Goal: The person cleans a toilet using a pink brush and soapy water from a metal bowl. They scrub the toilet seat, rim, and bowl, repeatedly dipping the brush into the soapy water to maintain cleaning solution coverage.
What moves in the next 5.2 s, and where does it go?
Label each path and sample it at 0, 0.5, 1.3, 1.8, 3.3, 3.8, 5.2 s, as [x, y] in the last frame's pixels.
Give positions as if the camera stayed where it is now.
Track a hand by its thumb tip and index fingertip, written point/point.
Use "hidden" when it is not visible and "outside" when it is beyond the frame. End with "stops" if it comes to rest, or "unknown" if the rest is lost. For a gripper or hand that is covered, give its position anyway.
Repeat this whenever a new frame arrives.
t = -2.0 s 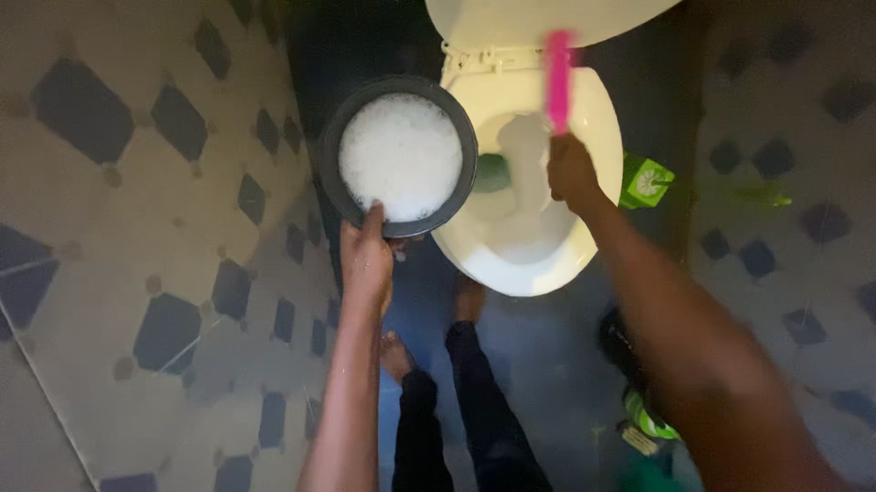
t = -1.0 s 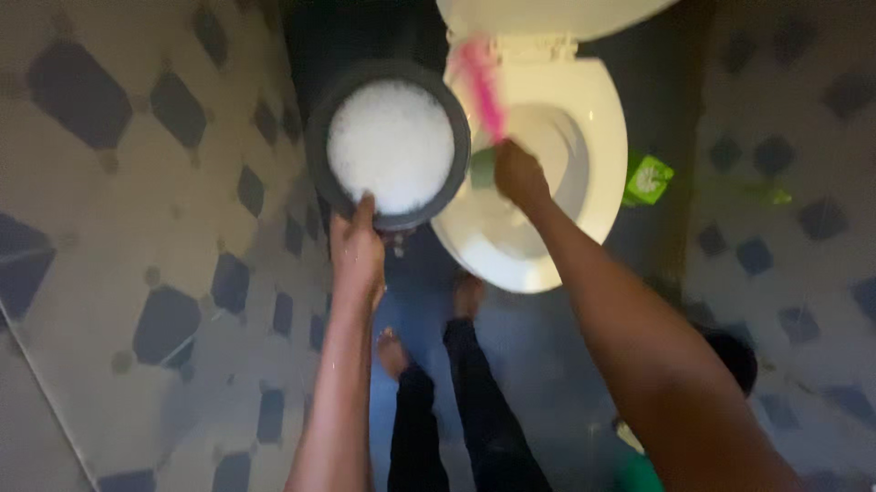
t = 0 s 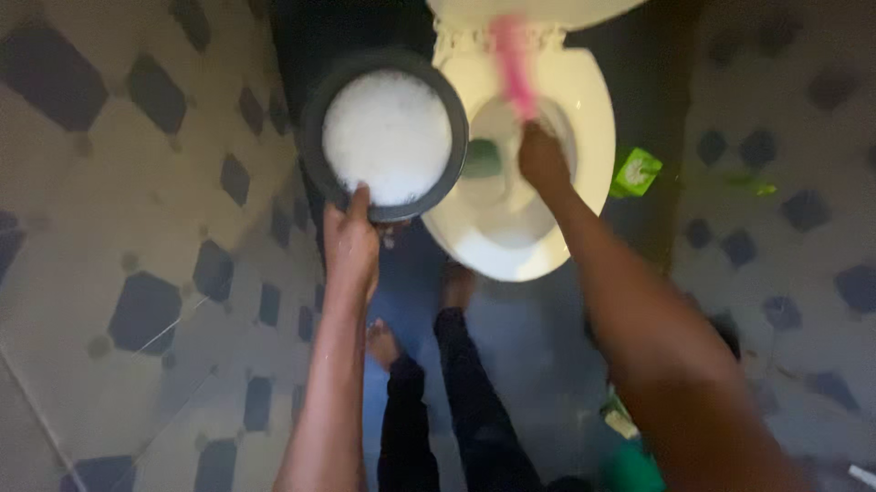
grey metal bowl: [383, 135] [380, 129] [399, 162] [412, 169] [440, 166] [437, 187] [389, 165]
pink scrub brush: [516, 75] [475, 72] [445, 186] [434, 188] [482, 210] [540, 257] [516, 252]
left hand: [362, 185]/[371, 176] [359, 178]/[371, 175] [365, 209]/[356, 180] [372, 208]/[360, 171] [392, 200]/[389, 166] [395, 217]/[391, 179] [357, 214]/[355, 193]
right hand: [530, 135]/[528, 137] [503, 124]/[502, 132] [482, 243]/[493, 216] [468, 251]/[470, 226] [520, 290]/[524, 253] [534, 335]/[551, 308] [540, 285]/[539, 290]

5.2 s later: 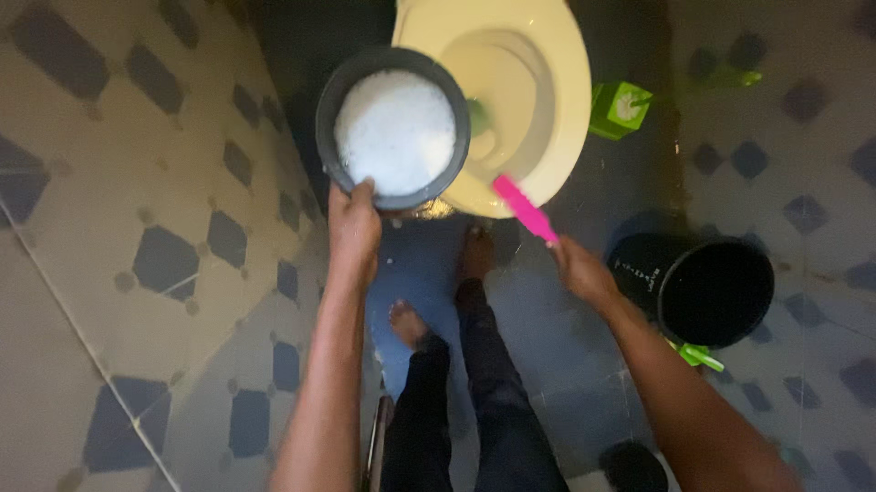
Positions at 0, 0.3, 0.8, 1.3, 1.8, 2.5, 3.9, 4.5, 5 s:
grey metal bowl: [393, 128] [390, 141] [390, 139] [388, 150] [378, 144] [383, 136] [379, 117] [384, 109] [379, 104]
pink scrub brush: [528, 215] [571, 191] [533, 213] [551, 190] [536, 210] [545, 160] [523, 144] [512, 161] [595, 100]
left hand: [366, 183]/[360, 163] [366, 191]/[371, 179] [367, 196]/[367, 179] [365, 195]/[371, 179] [357, 190]/[363, 176] [360, 185]/[370, 174] [356, 170]/[358, 160] [360, 160]/[360, 141] [358, 159]/[366, 147]
right hand: [556, 245]/[555, 252] [582, 224]/[578, 233] [559, 234]/[558, 233] [574, 221]/[576, 239] [573, 248]/[563, 234] [574, 199]/[570, 190] [560, 177]/[568, 183] [543, 181]/[549, 173] [603, 142]/[607, 146]

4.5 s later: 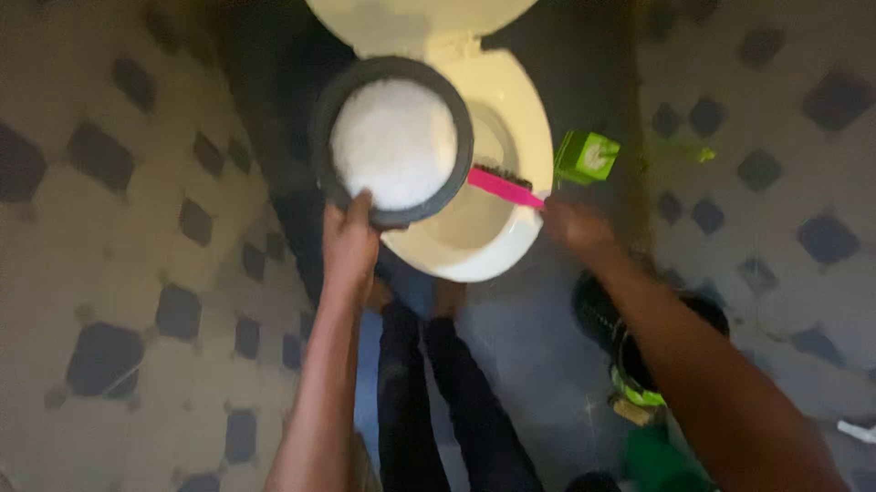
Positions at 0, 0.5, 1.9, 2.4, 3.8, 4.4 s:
grey metal bowl: [393, 141] [388, 135] [399, 135] [393, 128] stops
pink scrub brush: [511, 190] [592, 135] [570, 161] [576, 131] [534, 106] [543, 108]
left hand: [367, 190]/[366, 170] [365, 189]/[372, 176] [372, 183]/[375, 171] [364, 173]/[362, 166] [357, 169]/[366, 161] [365, 176]/[364, 160]
right hand: [541, 212]/[546, 204] [599, 176]/[602, 179] [571, 203]/[572, 213] [580, 179]/[585, 185] [535, 150]/[540, 157] [540, 172]/[541, 173]

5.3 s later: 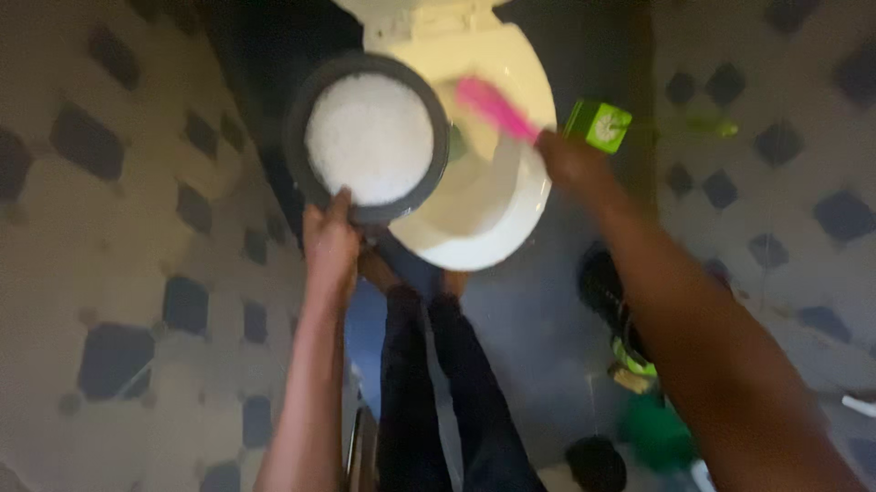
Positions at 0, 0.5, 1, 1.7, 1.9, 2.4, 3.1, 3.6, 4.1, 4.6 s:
grey metal bowl: [367, 138] [360, 143] [354, 148] [321, 149] [325, 160] [336, 174] [318, 189] [342, 251] [338, 222] [345, 212]
pink scrub brush: [502, 113] [529, 80] [479, 84] [448, 125] [445, 171] [439, 106] [444, 138] [478, 184] [468, 126] [440, 85]
left hand: [343, 193]/[342, 195] [339, 199]/[337, 194] [335, 201]/[338, 208] [309, 205]/[304, 192] [313, 209]/[321, 202] [319, 225]/[312, 216] [314, 243]/[319, 236] [332, 288]/[328, 273] [327, 265]/[331, 257] [327, 254]/[324, 257]
right hand: [539, 156]/[542, 158] [517, 159]/[517, 153] [494, 152]/[493, 149] [498, 173]/[488, 162] [491, 177]/[483, 168] [484, 130]/[487, 131] [478, 163]/[492, 167] [503, 223]/[500, 194] [467, 166]/[465, 160] [428, 109]/[430, 116]

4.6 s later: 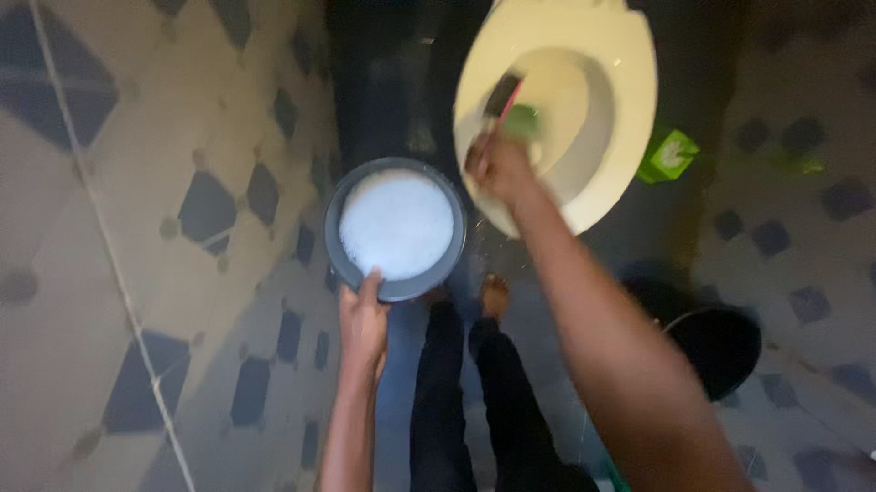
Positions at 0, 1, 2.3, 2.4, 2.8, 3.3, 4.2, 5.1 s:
grey metal bowl: [396, 228] [416, 214] [428, 215] [428, 218] [437, 230] [420, 226] [424, 230] [427, 220]
pink scrub brush: [501, 109] [587, 69] [517, 243] [545, 252] [635, 262] [576, 232] [706, 138] hidden
white toilet seat: [554, 120] [554, 120] [554, 120] [554, 120] [554, 120] [556, 135] [608, 97] outside
left hand: [375, 270]/[368, 271] [393, 256]/[385, 242] [405, 256]/[397, 243] [406, 257]/[401, 237] [417, 265]/[413, 243] [400, 263]/[394, 250] [400, 266]/[397, 249] [399, 259]/[389, 249]
right hand: [485, 131]/[486, 138] [644, 47]/[655, 50] [550, 292]/[543, 289] [576, 301]/[571, 291] [594, 294]/[594, 299] [540, 239]/[532, 235] [632, 158]/[623, 163] outside

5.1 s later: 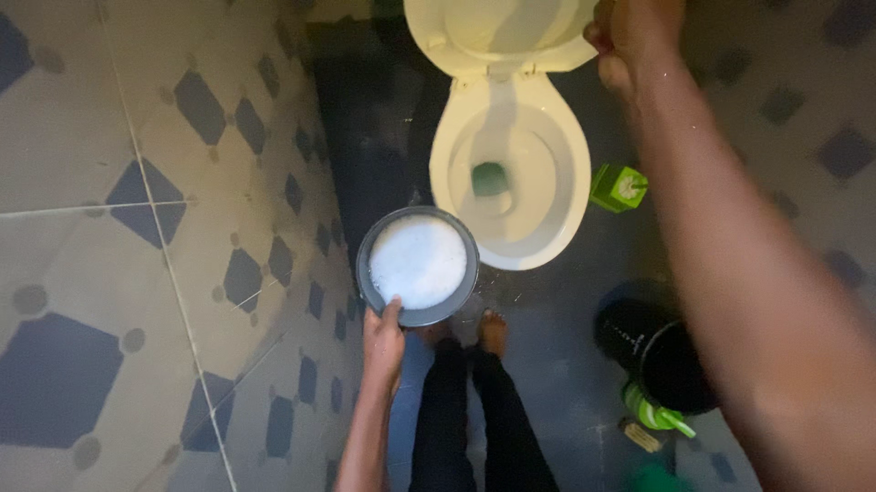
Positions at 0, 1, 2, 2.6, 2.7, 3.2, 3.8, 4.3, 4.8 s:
grey metal bowl: [418, 265] [432, 275] [439, 287] [463, 260] [459, 249] [405, 236] [362, 233] [333, 232] [331, 238]
pink scrub brush: hidden [495, 318] [457, 357] [502, 345] [501, 324] [422, 304] [418, 248] [395, 239] [393, 248]
white toilet seat: [506, 16] [439, 65] [439, 65] [439, 65] [439, 65] [439, 65] [428, 59] [434, 43] [428, 36]
left hand: [395, 304]/[384, 297] [401, 308]/[395, 283] [393, 325]/[395, 289] [422, 303]/[422, 268] [422, 294]/[421, 262] [371, 270]/[379, 247] [325, 259]/[332, 240] [300, 266]/[305, 250] [296, 267]/[306, 248]
right hand: outside [520, 374]/[524, 337] [522, 409]/[494, 363] [572, 396]/[557, 352] [574, 391]/[556, 343] [462, 348]/[455, 305] [497, 22]/outside outside outside

